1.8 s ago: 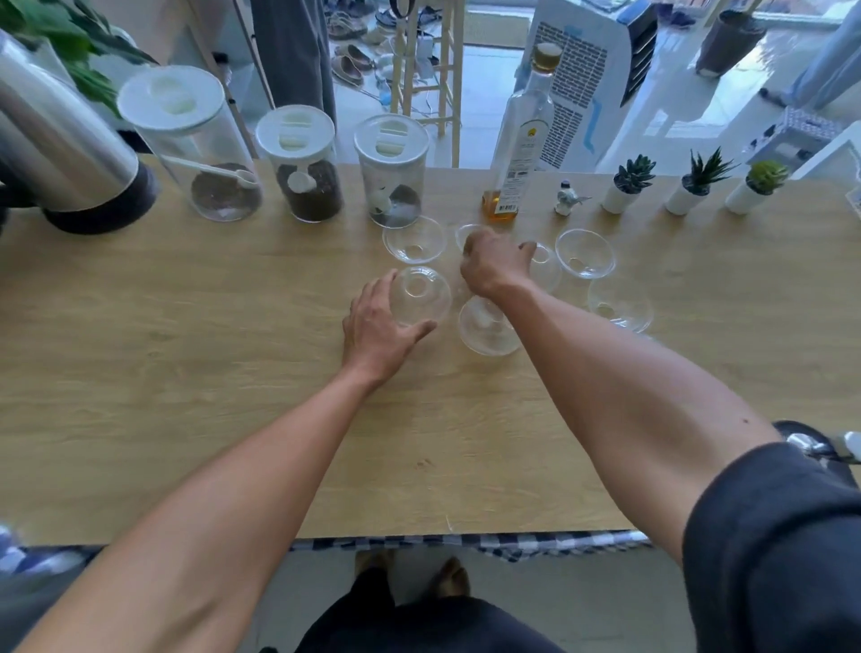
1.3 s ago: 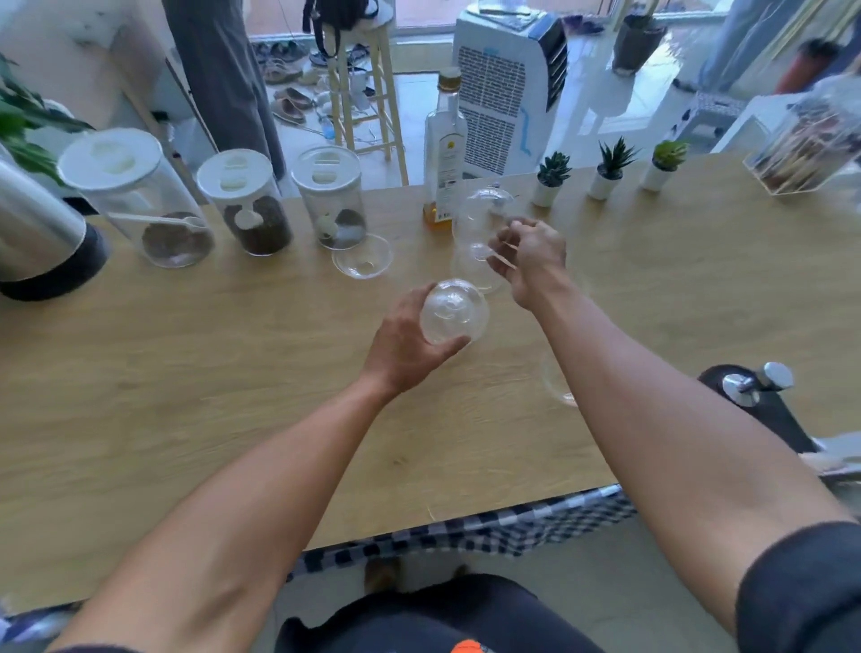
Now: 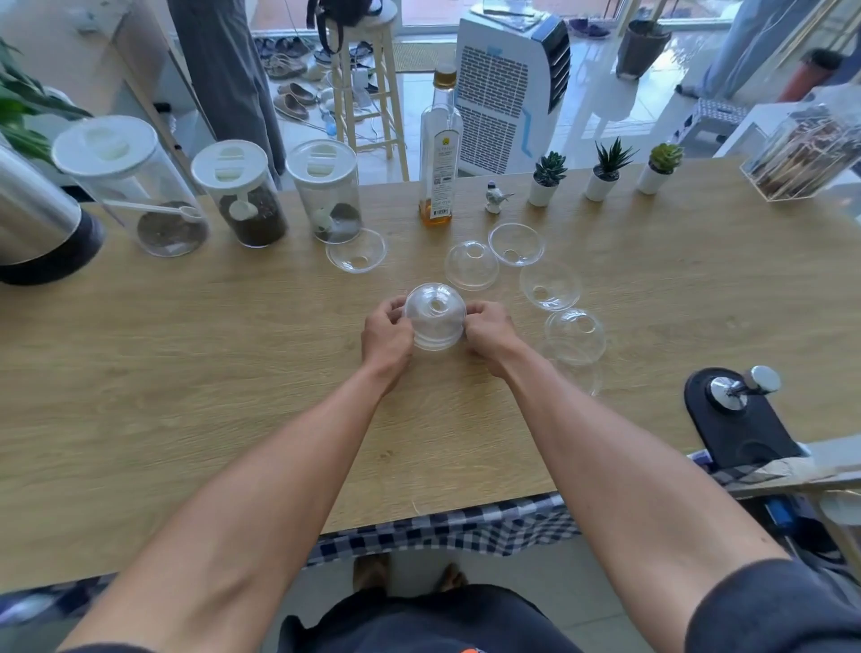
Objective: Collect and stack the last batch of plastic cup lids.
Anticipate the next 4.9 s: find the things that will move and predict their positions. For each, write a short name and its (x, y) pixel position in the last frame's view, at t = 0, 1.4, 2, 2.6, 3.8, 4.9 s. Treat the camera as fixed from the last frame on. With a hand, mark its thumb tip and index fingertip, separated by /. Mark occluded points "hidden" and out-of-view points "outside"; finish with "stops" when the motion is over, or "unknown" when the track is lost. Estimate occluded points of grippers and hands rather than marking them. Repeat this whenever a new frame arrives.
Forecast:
stack of clear dome lids: (435, 320) outside outside outside outside hidden
left hand: (415, 318)/(412, 304) outside outside outside outside (331, 405)/(311, 339)
right hand: (452, 326)/(449, 324) outside outside outside outside (403, 417)/(438, 371)

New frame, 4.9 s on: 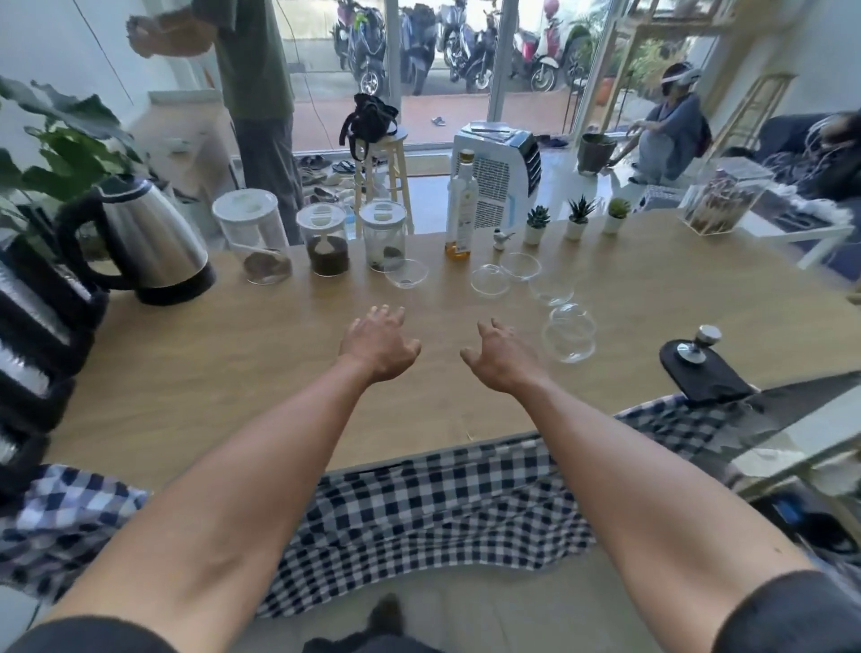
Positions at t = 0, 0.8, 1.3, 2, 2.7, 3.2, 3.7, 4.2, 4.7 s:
clear plastic dome lid: (406, 273) (406, 273) (419, 270) (525, 261) (570, 284) hidden hidden hidden hidden
clear plastic dome lid: (490, 280) (490, 280) (478, 293) (576, 281) (598, 319) hidden hidden hidden hidden
stack of clear dome lids: (570, 324) (570, 324) (570, 324) (570, 324) (616, 301) (653, 283) (685, 243) stops
clear plastic dome lid: (569, 346) (569, 346) (569, 346) (569, 346) (569, 346) (569, 346) (569, 346) (582, 319) (617, 311)
clear plastic dome lid: (552, 288) (552, 288) (552, 288) (552, 288) (552, 288) (552, 288) (552, 288) (555, 289) (574, 274)
left hand: (417, 340)/(398, 304) (430, 289)/(423, 270) (418, 283)/(427, 276) (510, 251)/(512, 246) (554, 283)/(557, 279) (580, 302)/(581, 299) (536, 300)/(553, 291) (535, 298)/(554, 294) (564, 269)/(565, 268)
right hand: (464, 349)/(482, 326) (481, 291)/(494, 275) (477, 297)/(486, 279) (561, 288)/(580, 286) (602, 322)/(619, 306) (635, 321)/(648, 297) (599, 367)/(576, 330) (617, 340)/(602, 332) (650, 324)/(645, 317)

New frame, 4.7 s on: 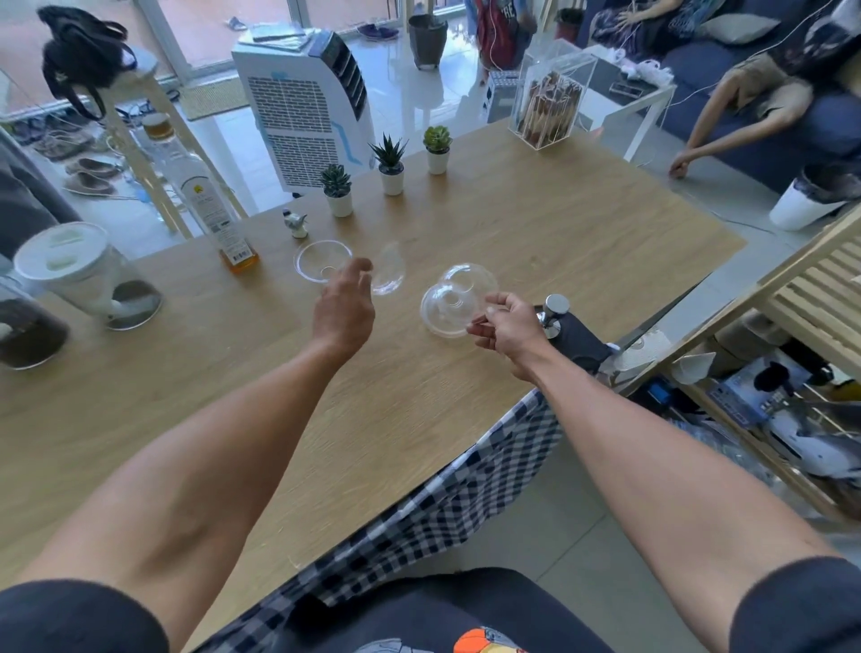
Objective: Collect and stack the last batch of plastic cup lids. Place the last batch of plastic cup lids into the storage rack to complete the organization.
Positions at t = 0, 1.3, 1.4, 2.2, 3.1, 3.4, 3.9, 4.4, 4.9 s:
stack of clear dome lids: (470, 287) (440, 275) (435, 275) (447, 283) (407, 311) (282, 354) outside hidden hidden
clear plastic dome lid: (324, 261) (325, 259) (325, 260) (441, 294) hidden hidden hidden hidden hidden
left hand: (365, 273)/(369, 267) (326, 295)/(321, 275) (318, 286)/(323, 277) (415, 297)/(421, 301) (375, 330)/(385, 314) (260, 364)/(266, 348) outside unknown
right hand: (491, 310)/(484, 301) (423, 326)/(464, 280) (424, 325)/(461, 277) (418, 327)/(469, 263) (391, 348)/(410, 283) (284, 380)/(294, 312) outside outside unknown

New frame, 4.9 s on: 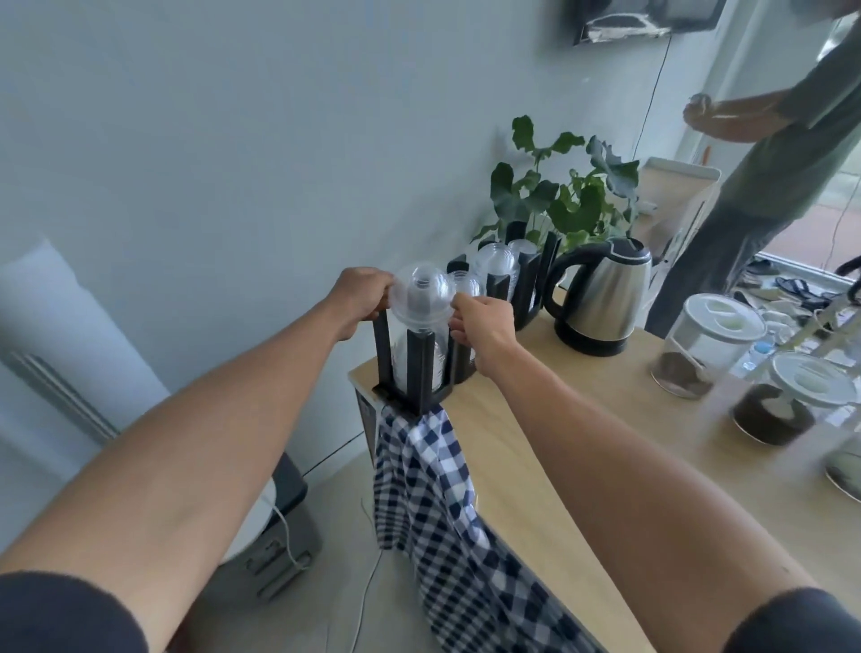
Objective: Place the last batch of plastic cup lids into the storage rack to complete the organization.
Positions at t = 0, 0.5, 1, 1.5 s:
stack of clear dome lids: (421, 295) (417, 309) (416, 332) (413, 336)
left hand: (392, 284)/(392, 284) (401, 301)/(399, 301) (401, 319)/(397, 320) (394, 304)/(393, 304)
right hand: (455, 308)/(458, 314) (444, 328)/(443, 335) (444, 343)/(446, 355) (449, 336)/(449, 344)

